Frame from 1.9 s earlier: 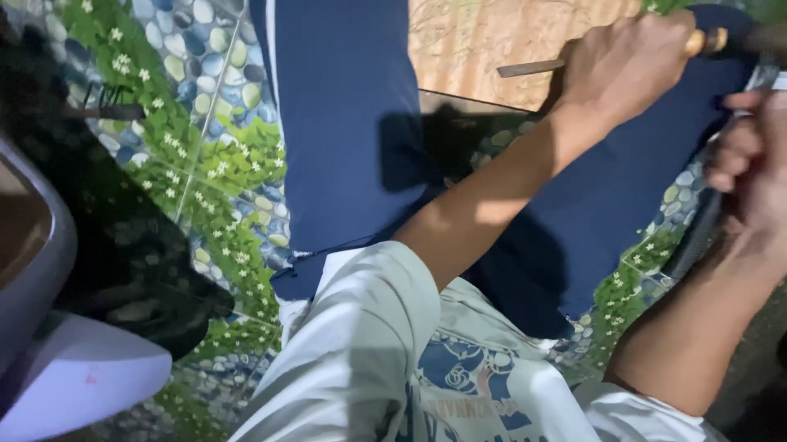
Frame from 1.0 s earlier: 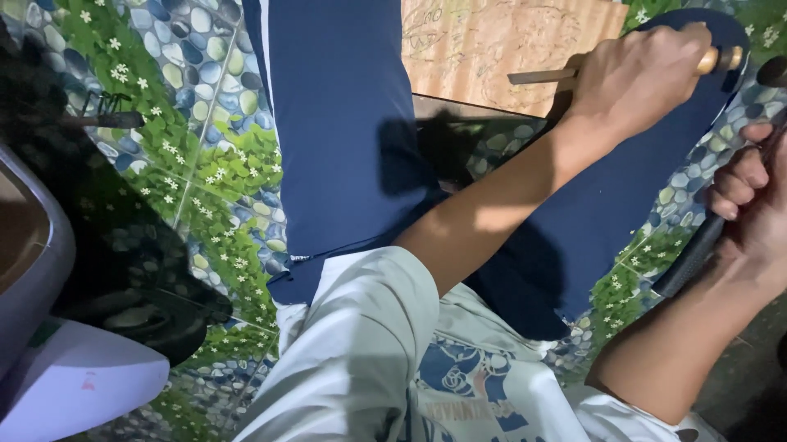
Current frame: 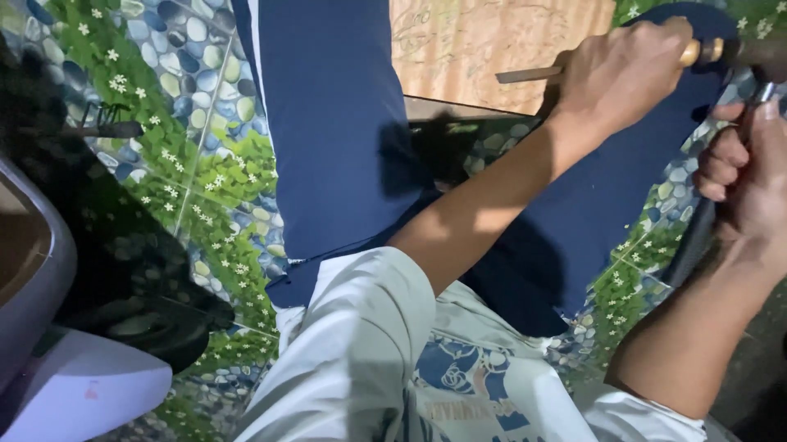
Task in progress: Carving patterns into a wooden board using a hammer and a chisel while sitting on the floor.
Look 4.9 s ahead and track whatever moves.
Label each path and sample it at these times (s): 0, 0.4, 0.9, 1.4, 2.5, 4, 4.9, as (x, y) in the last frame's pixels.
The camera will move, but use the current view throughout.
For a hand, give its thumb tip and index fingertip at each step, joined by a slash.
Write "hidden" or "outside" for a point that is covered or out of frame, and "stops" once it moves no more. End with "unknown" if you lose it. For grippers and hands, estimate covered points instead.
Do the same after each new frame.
wood-handled chisel: (610, 64) (604, 59) (597, 58) (592, 62) (606, 63) (595, 62) (593, 57)
claw hammer with black grip: (737, 157) (749, 159) (741, 150) (722, 150) (730, 164) (720, 152) (715, 145)
left hand: (662, 47)/(663, 51) (661, 46)/(660, 48) (653, 48)/(649, 49) (645, 47)/(642, 49) (673, 38)/(664, 51) (648, 43)/(651, 40) (646, 37)/(649, 35)
right hand: (769, 108)/(723, 116) (766, 114)/(750, 108) (772, 111)/(733, 111) (751, 100)/(707, 111) (763, 127)/(722, 127) (762, 115)/(721, 113) (757, 108)/(721, 106)

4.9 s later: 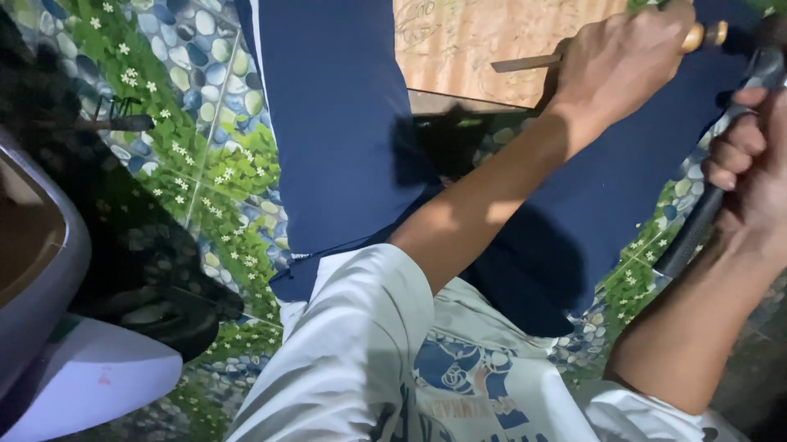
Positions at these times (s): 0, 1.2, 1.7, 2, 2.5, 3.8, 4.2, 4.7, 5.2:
claw hammer with black grip: (737, 145) (738, 146) (736, 148) (748, 148) (728, 151) (744, 171) (735, 167) (741, 160) (745, 160)
left hand: (665, 30)/(669, 27) (656, 45)/(659, 37) (652, 42)/(657, 35) (652, 37)/(657, 30) (653, 40)/(657, 37) (671, 50)/(693, 12) (665, 40)/(678, 36) (655, 39)/(676, 20) (658, 44)/(672, 26)
right hand: (784, 105)/(744, 103) (779, 96)/(731, 106) (774, 97)/(727, 106) outside/(743, 102) (763, 98)/(719, 109) (782, 137)/(745, 137) (775, 123)/(731, 126) (784, 119)/(746, 116) outside/(750, 115)

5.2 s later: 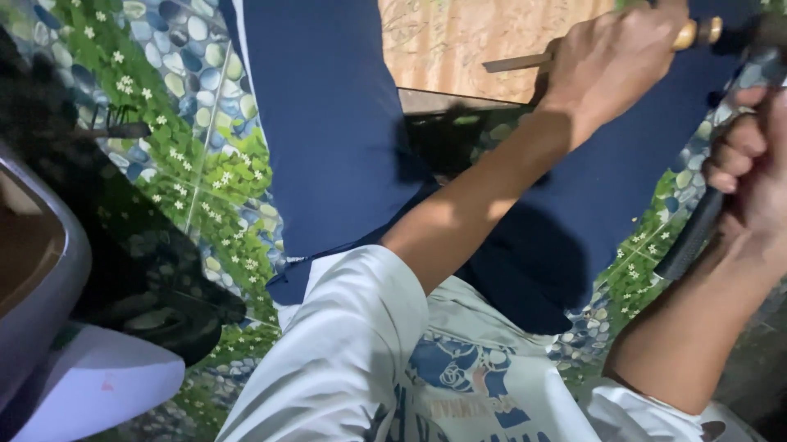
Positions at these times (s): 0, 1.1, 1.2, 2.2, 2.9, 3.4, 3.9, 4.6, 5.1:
wood-handled chisel: (603, 49) (599, 48) (604, 46) (597, 48) (591, 50) (581, 64) (587, 108) (576, 108) (581, 112)
claw hammer with black grip: (740, 150) (731, 146) (725, 144) (735, 149) (720, 144) (722, 177) (672, 247) (723, 280) (718, 291)
left hand: (649, 34)/(663, 15) (648, 29)/(658, 23) (647, 36)/(658, 28) (639, 21)/(669, 1) (643, 39)/(653, 13) (655, 43)/(648, 36) (680, 81)/(637, 117) (666, 100)/(629, 118) (671, 101)/(619, 134)
right hand: (783, 107)/(745, 103) (774, 101)/(741, 99) (764, 95)/(720, 101) (764, 99)/(744, 95) (758, 88)/(711, 101) (761, 101)/(707, 118) (705, 203)/(669, 200) (765, 227)/(711, 223) (762, 245)/(711, 240)

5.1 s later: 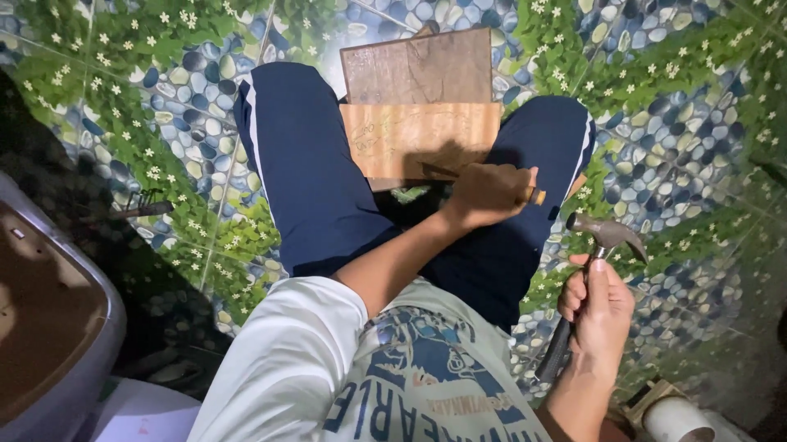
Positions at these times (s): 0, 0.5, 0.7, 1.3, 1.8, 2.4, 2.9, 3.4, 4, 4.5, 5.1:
claw hammer with black grip: (580, 295) (540, 281) (545, 281) (552, 278) (551, 279) (548, 275) (546, 269) stops
left hand: (535, 172)/(510, 195) (517, 199)/(513, 189) (518, 199)/(514, 188) (527, 187)/(512, 192) (533, 184)/(515, 188) (521, 187)/(516, 181) (523, 186)/(517, 179) (520, 187)/(515, 180) (519, 183)/(511, 177) stops
right hand: (598, 262)/(574, 261) (557, 252)/(533, 248) (565, 251)/(542, 246) (569, 244)/(545, 242) (567, 245)/(542, 242) (567, 244)/(542, 241) (569, 237)/(545, 234) (569, 234)/(544, 233) (568, 236)/(542, 238) (565, 235)/(539, 238) (574, 235)/(547, 233)

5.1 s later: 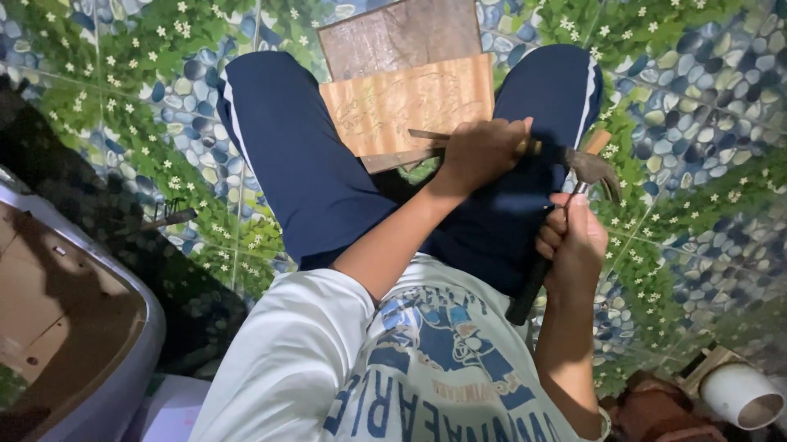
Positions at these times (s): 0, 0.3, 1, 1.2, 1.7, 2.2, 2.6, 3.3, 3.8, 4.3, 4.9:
wood-handled chisel: (475, 140) (476, 140) (472, 139) (471, 139) (467, 141) (520, 223) (550, 301) (496, 265) (449, 242) (448, 210) (464, 215)
claw hammer with black grip: (558, 233) (555, 234) (552, 233) (554, 234) (539, 237) (554, 227) (532, 225) (595, 230) (554, 215) (532, 243) (540, 252)
left hand: (520, 147)/(511, 138) (521, 143)/(510, 142) (520, 142)/(507, 139) (517, 144)/(505, 140) (513, 140)/(503, 138) (600, 239)/(617, 234) (604, 346)/(613, 325) (549, 295)/(565, 286) (500, 250)/(483, 263) (491, 209)/(485, 206) (488, 209)/(493, 211)
right hand: (582, 194)/(552, 196) (578, 193)/(549, 198) (572, 192)/(545, 198) (573, 196)/(546, 203) (551, 196)/(528, 203) (591, 229)/(542, 204) (519, 218)/(524, 218) (571, 192)/(594, 214) (521, 180)/(535, 196) (488, 237)/(517, 241) (501, 228)/(532, 242)

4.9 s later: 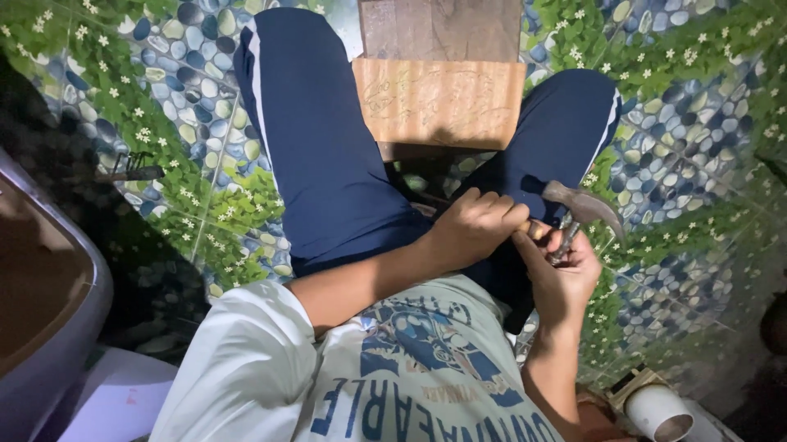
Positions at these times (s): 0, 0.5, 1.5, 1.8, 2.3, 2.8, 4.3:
wood-handled chisel: (483, 215) (511, 197) (529, 166) (528, 165) (527, 165) (524, 164) (524, 159)
claw hammer with black grip: (553, 262) (575, 249) (583, 231) (581, 230) (580, 230) (579, 231) (607, 264)
left hand: (511, 213)/(515, 216) (551, 199)/(537, 199) (572, 165)/(561, 174) (567, 169)/(563, 174) (571, 173)/(564, 172) (567, 171)/(557, 173) (570, 158)/(555, 168)
right hand: (517, 233)/(547, 251) (545, 223)/(569, 244) (564, 194)/(577, 228) (563, 194)/(574, 226) (562, 189)/(571, 220) (563, 194)/(572, 224) (632, 233)/(607, 251)

